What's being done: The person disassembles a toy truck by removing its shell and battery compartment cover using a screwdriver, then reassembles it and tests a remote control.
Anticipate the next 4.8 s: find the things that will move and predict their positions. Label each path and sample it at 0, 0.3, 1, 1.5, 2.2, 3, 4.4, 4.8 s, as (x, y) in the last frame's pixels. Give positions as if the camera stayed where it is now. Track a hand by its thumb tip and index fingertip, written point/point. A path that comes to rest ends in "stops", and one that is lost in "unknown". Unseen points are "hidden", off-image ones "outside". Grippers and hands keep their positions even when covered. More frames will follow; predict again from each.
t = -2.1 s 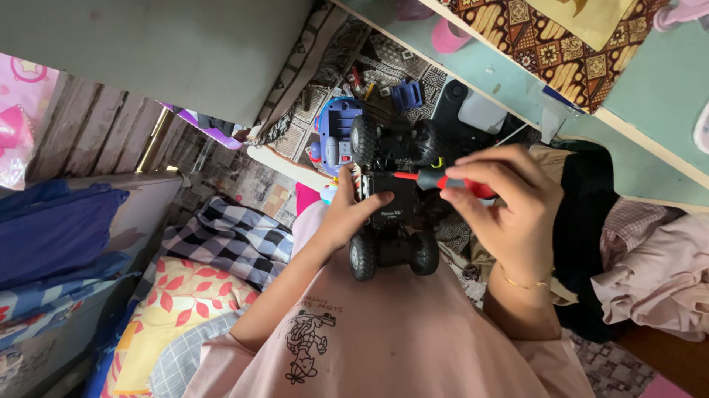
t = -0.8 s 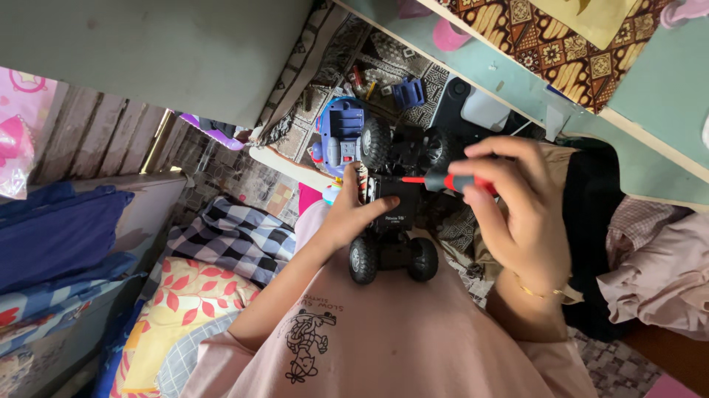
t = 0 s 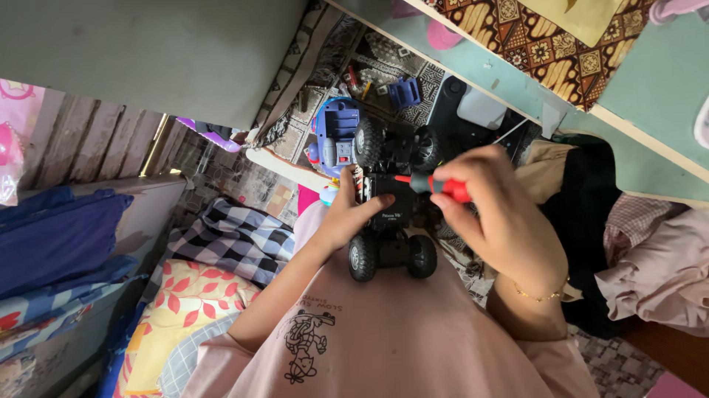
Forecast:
red and black screwdriver: (432, 185) (440, 184) (436, 183) (440, 181) (446, 184) (456, 194) (456, 190) (463, 190)
right hand: (437, 192)/(449, 174) (455, 176)/(458, 158) (436, 191)/(446, 159) (440, 189)/(469, 146) (451, 203)/(457, 168) (467, 190)/(496, 188) (461, 196)/(481, 180) (467, 178)/(493, 161)

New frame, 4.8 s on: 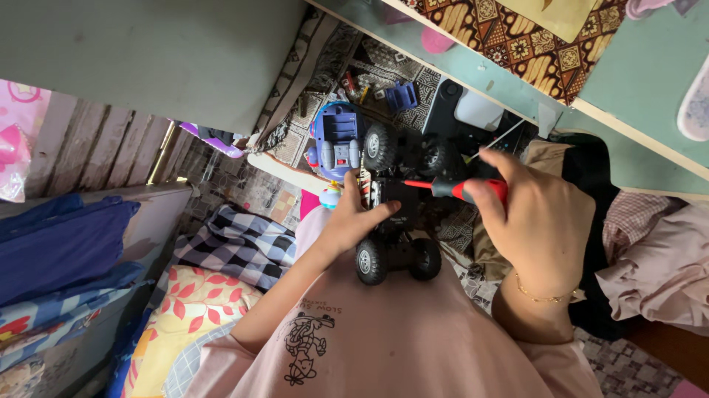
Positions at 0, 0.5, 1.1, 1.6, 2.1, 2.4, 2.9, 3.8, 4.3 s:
toy monster truck: (397, 203) (394, 204) (351, 183) (367, 184) (376, 176) (377, 180) (387, 178) (403, 175) (405, 174)
red and black screwdriver: (454, 189) (468, 186) (427, 166) hidden hidden hidden hidden hidden hidden
left hand: (396, 206)/(370, 169) (391, 208)/(369, 170) (346, 186)/(336, 164) (363, 191)/(346, 159) (379, 183)/(346, 147) (378, 186)/(342, 150) (357, 186)/(354, 138) (380, 182)/(381, 144) (396, 199)/(375, 152)
right hand: (458, 177)/(484, 160) (492, 172)/(510, 187) (419, 176)/(412, 175) (377, 153)/(386, 165) (398, 195)/(401, 160) (387, 210)/(396, 153) (410, 202)/(412, 152) (432, 180)/(410, 164) (439, 173)/(409, 163)

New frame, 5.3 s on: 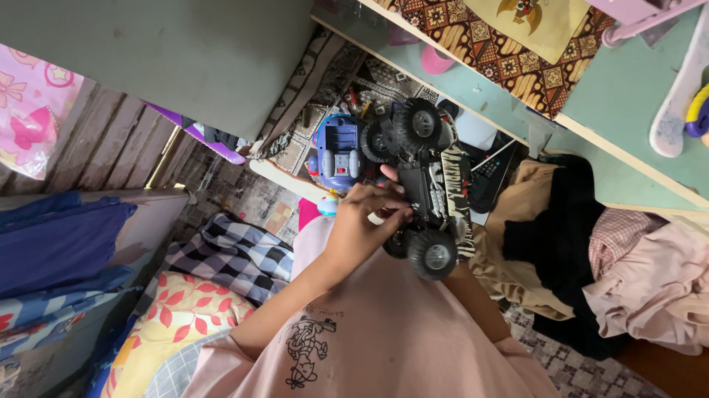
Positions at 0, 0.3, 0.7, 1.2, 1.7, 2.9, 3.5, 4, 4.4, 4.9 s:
toy monster truck: (432, 188) (431, 191) (430, 192) (422, 189) (426, 194) (396, 199) (401, 194) (408, 182) (359, 151) (395, 159)
left hand: (400, 215)/(405, 207) (407, 227)/(406, 217) (404, 229)/(410, 220) (401, 225)/(405, 214) (402, 230)/(405, 218) (378, 227)/(387, 220) (369, 205)/(390, 208) (399, 212)/(384, 179) (343, 175)/(345, 163) (378, 179)/(381, 167)
right hand: (441, 180)/(387, 169) (425, 177)/(385, 173) (427, 176)/(381, 170) (436, 173)/(382, 164) (443, 179)/(389, 171) (430, 200)/(407, 182) (429, 197)/(409, 176) (412, 189)/(414, 172) (413, 158)/(399, 150) (427, 175)/(464, 154)

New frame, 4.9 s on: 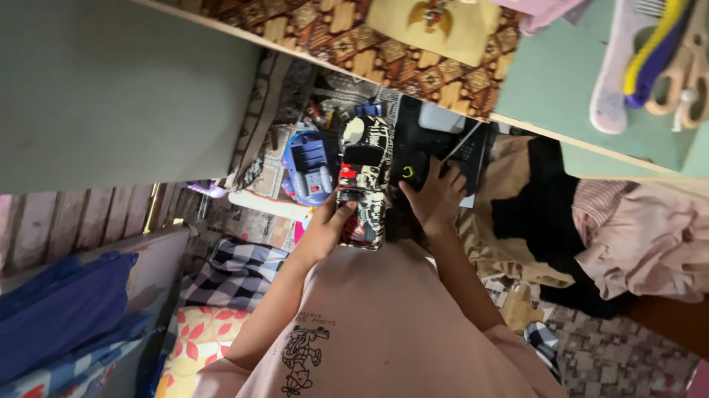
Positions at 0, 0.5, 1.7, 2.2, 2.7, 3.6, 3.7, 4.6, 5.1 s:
toy monster truck: (364, 180) (394, 189) (382, 196) (445, 194) (459, 166) (408, 175) (406, 175) (413, 181) (441, 181)
black remote control: (465, 155) (465, 155) (463, 168) (508, 203) (460, 193) (451, 191) (444, 191) (382, 180) (415, 184)
black battery cover: hidden hidden hidden (502, 228) (458, 215) (447, 212) (439, 211) (444, 182) (466, 201)
left hand: (352, 204)/(353, 189) (382, 217)/(382, 191) (373, 225)/(377, 196) (432, 221)/(428, 188) (428, 199)/(427, 187) (396, 199)/(400, 192) (397, 190)/(381, 160) (393, 195)/(379, 176) (417, 210)/(397, 177)
right hand: (404, 184)/(435, 157) (418, 198)/(436, 170) (450, 181)/(474, 173) (525, 216)/(480, 181) (483, 199)/(430, 174) (472, 197)/(429, 172) (465, 196)/(426, 170) (432, 175)/(434, 177) (444, 199)/(460, 198)

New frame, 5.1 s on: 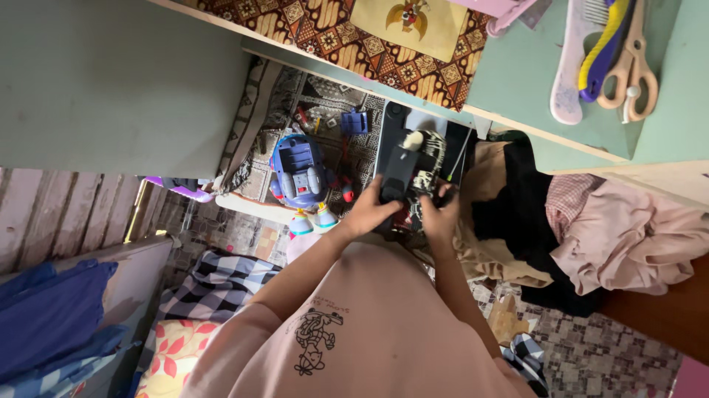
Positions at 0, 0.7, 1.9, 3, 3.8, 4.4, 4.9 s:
toy monster truck: (421, 177) (436, 171) stops
black remote control: (397, 179) (341, 183) (305, 195) (299, 189) (329, 180) (334, 176) (349, 186)
black battery cover: (445, 196) (430, 183) hidden hidden (368, 159) stops
left hand: (399, 205)/(380, 173) (349, 190)/(346, 178) (309, 215)/(307, 191) (307, 218)/(303, 185) (326, 204)/(329, 174) (338, 204)/(334, 169) (345, 206)/(349, 176)
right hand: (425, 194)/(439, 194) (411, 173)/(423, 166) (312, 135)/(312, 126) (288, 127)/(274, 125) (339, 176)/(343, 182) (345, 199)/(340, 181) (352, 210)/(360, 194)

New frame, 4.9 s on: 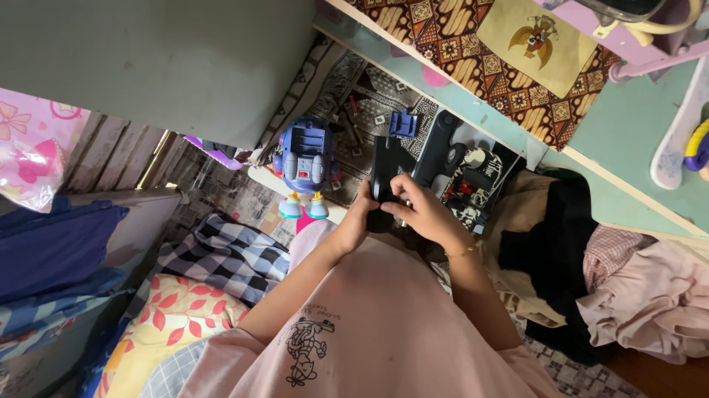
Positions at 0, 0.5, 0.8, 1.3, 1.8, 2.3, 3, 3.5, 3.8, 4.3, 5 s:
black remote control: (383, 182) (381, 179) (372, 177) (357, 176) (340, 170) (339, 174) (345, 173) (342, 176) (343, 180) (348, 181) (362, 177)
red battery: hidden hidden hidden hidden hidden hidden hidden hidden hidden (380, 155) (373, 193)
left hand: (374, 201)/(384, 172) (373, 194)/(378, 173) (371, 191)/(371, 171) (369, 194)/(359, 173) (352, 195)/(337, 166) (347, 203)/(340, 169) (347, 199)/(346, 166) (345, 201)/(346, 172) (345, 207)/(344, 177) (347, 203)/(351, 176) (355, 195)/(365, 172)
right hand: (383, 208)/(395, 194) (393, 210)/(398, 197) (385, 211)/(391, 196) (375, 210)/(375, 193) (390, 184)/(397, 180) (357, 137)/(366, 137) (374, 153)/(371, 149) (373, 146)/(377, 143) (368, 157)/(377, 136) (382, 168)/(377, 157) (376, 189)/(376, 180)

